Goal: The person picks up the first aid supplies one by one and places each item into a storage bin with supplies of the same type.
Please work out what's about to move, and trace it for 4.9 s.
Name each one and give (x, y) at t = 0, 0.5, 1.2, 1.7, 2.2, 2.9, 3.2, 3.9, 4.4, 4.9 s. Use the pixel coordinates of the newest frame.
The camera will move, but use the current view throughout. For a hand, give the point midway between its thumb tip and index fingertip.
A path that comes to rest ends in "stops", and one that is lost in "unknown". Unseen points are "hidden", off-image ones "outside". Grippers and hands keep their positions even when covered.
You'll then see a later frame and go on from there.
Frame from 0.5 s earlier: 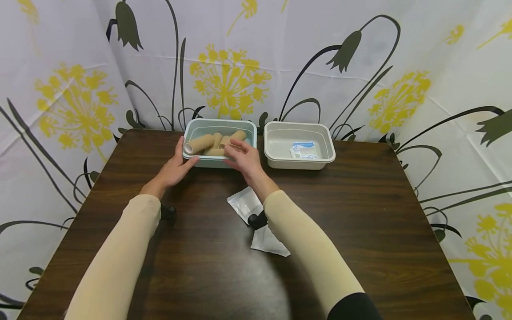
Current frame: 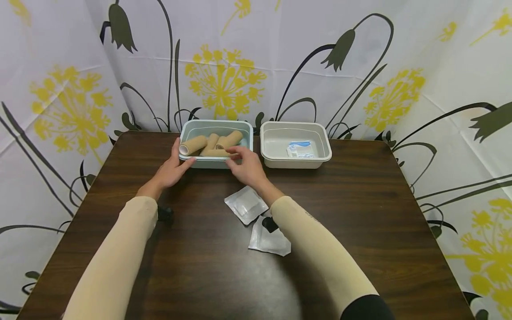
white gauze packet: (269, 238) (269, 238) (269, 238) (269, 238) (270, 234) (270, 237) (270, 238) (273, 207) (283, 160) (287, 141)
right hand: (216, 156) (171, 163) (195, 161) (240, 200) (261, 243) (266, 246) (266, 245) (271, 215) (280, 167) (283, 149)

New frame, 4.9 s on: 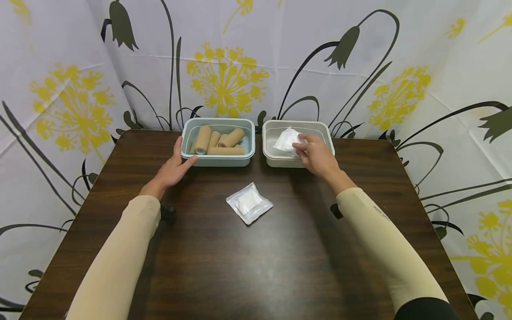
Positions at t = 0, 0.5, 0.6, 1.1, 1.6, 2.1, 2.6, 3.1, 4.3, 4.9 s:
white gauze packet: (250, 203) (250, 203) (250, 203) (250, 203) (250, 203) (250, 203) (248, 203) (248, 204) (249, 199) (280, 154)
right hand: (285, 148) (284, 147) (284, 147) (283, 149) (273, 158) (238, 202) (234, 216) (239, 217) (247, 209) (274, 167)

